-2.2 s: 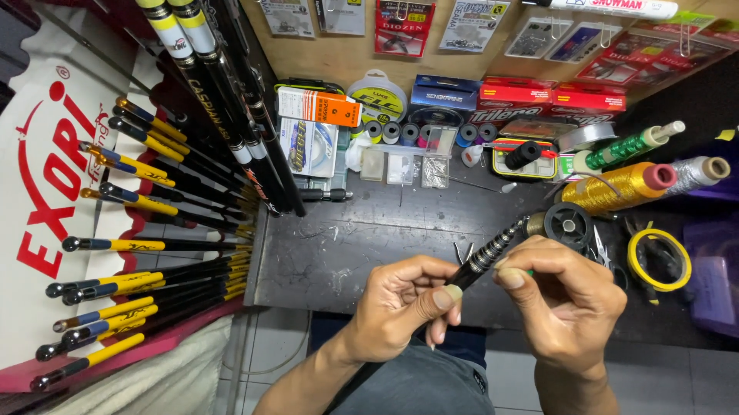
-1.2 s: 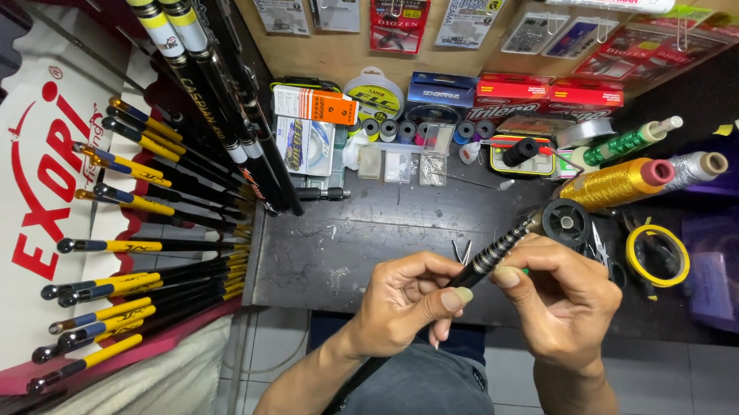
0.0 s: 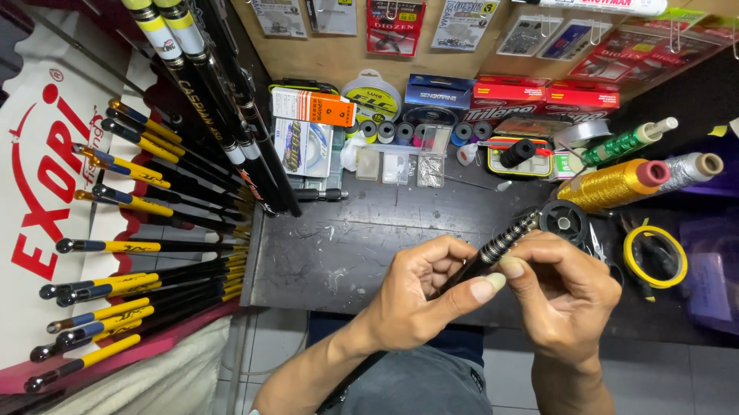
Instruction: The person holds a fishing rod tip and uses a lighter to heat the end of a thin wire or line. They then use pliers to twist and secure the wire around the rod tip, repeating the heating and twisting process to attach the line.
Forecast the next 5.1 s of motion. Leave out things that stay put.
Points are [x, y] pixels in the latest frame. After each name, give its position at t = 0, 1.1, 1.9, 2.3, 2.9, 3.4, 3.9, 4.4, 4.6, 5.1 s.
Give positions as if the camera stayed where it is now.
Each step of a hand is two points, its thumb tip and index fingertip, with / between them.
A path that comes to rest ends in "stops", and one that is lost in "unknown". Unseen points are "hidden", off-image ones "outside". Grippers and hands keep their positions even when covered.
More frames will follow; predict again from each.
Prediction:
black telescopic fishing rod: [433, 303] [413, 295] [365, 264] [350, 261] [334, 260] [336, 259] [339, 260] [363, 265] [375, 272] [379, 280]
left hand: [489, 284]/[487, 274] [459, 260]/[430, 284] [393, 232]/[374, 260] [375, 227]/[361, 256] [355, 219]/[347, 254] [357, 220]/[349, 255] [360, 221]/[351, 256] [393, 231]/[374, 260] [409, 241]/[385, 259] [414, 248]/[388, 264]
right hand: [506, 258]/[510, 265] [470, 252]/[471, 251] [385, 194]/[396, 201] [396, 197]/[402, 199] [396, 192]/[398, 196] [394, 193]/[397, 198] [394, 194]/[397, 198] [437, 217]/[436, 221] [443, 266]/[446, 265] [427, 266]/[430, 266]

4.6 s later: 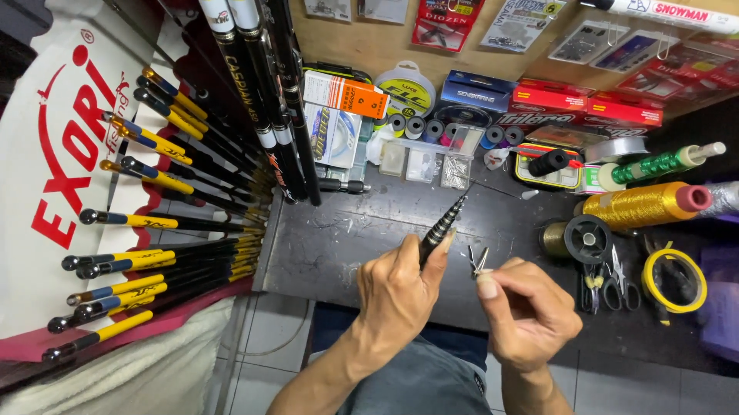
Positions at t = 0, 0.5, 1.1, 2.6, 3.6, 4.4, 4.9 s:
black telescopic fishing rod: [409, 274] [412, 283] [409, 278] [399, 281] [396, 300] [393, 307] [397, 309]
left hand: [450, 247]/[419, 262] [453, 254]/[422, 267] [451, 249]/[421, 266] [444, 263]/[423, 269] [403, 239]/[418, 297] [427, 249]/[419, 301] [448, 279]/[450, 258]
right hand: [483, 277]/[486, 276] [467, 275]/[470, 275] [489, 277]/[491, 275] [410, 194]/[425, 208] [516, 232]/[506, 248] [530, 264]/[520, 279] [558, 275]/[553, 284]

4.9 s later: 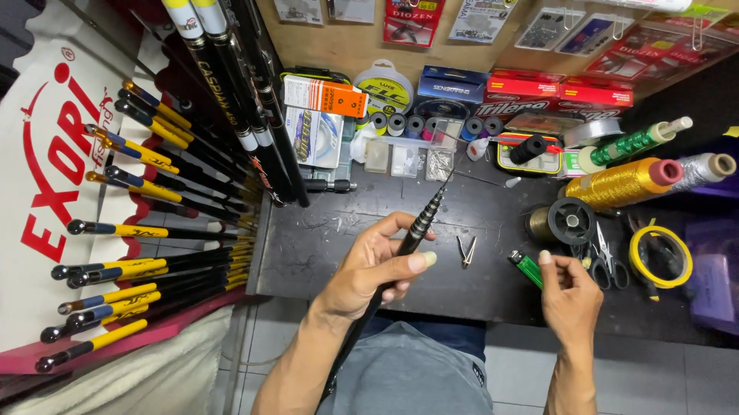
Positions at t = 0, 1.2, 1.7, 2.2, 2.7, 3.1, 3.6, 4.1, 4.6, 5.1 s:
black telescopic fishing rod: [380, 293] [417, 287] [416, 291] [425, 292] [426, 293] [426, 292] [428, 291] [428, 293] [431, 285] [436, 287]
silver nail clipper: [466, 251] hidden [485, 269] [530, 277] [518, 279] [516, 277] [515, 275] [544, 279] [569, 277] [560, 269]
left hand: [426, 260]/[429, 241] [470, 263]/[480, 258] [469, 271]/[474, 272] [481, 281]/[485, 276] [483, 285]/[506, 265] [482, 283]/[505, 266] [484, 283]/[508, 263] [496, 283]/[494, 280] [496, 272]/[472, 237] [480, 233]/[491, 254]
right hand: [544, 256]/[540, 265] [451, 291]/[467, 301] [488, 281]/[485, 279] [530, 309]/[589, 280] [514, 309]/[571, 293] [516, 306]/[570, 291] [517, 297]/[569, 289] [540, 304]/[597, 288] [569, 301]/[619, 278] [550, 293]/[602, 275]

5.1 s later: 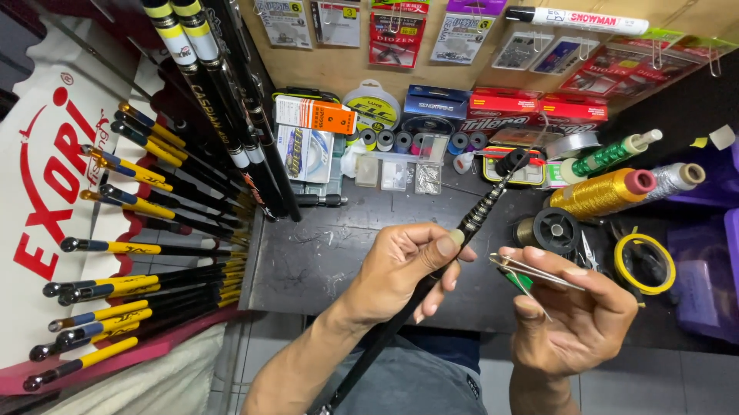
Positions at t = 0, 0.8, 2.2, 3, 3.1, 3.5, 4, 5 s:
black telescopic fishing rod: [417, 296] [424, 309] [426, 310] [386, 301] [383, 302] [391, 305] [385, 297] [330, 296]
silver nail clipper: [530, 276] [509, 285] [510, 284] [460, 265] [459, 269] stops
left hand: [456, 243]/[469, 263] [455, 262]/[461, 278] [459, 263]/[464, 277] [414, 227]/[429, 246] [410, 227]/[424, 246] [415, 240]/[435, 257] [422, 233]/[430, 243] [351, 242]/[362, 247]
right hand: [524, 299]/[573, 281] [495, 312]/[554, 304] [502, 304]/[550, 295] [447, 272]/[457, 254] [448, 274]/[460, 265] [406, 311]/[397, 313] [380, 309]/[357, 334] [393, 224]/[398, 221]

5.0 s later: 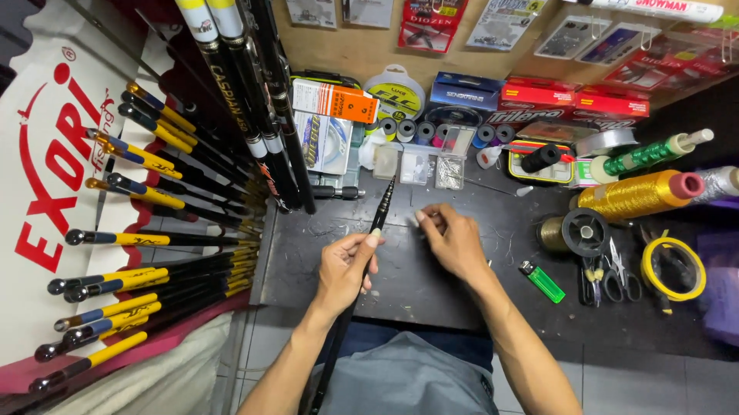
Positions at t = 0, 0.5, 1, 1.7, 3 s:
black telescopic fishing rod: [351, 296] [365, 287] [369, 275] [374, 264] [372, 265]
left hand: [375, 240]/[385, 245] [390, 219]/[398, 227] [392, 204]/[398, 212] [394, 195]/[400, 205] [397, 198]/[402, 204]
right hand: [416, 221]/[421, 218] [411, 196]/[418, 202] [424, 194]/[427, 195] stops

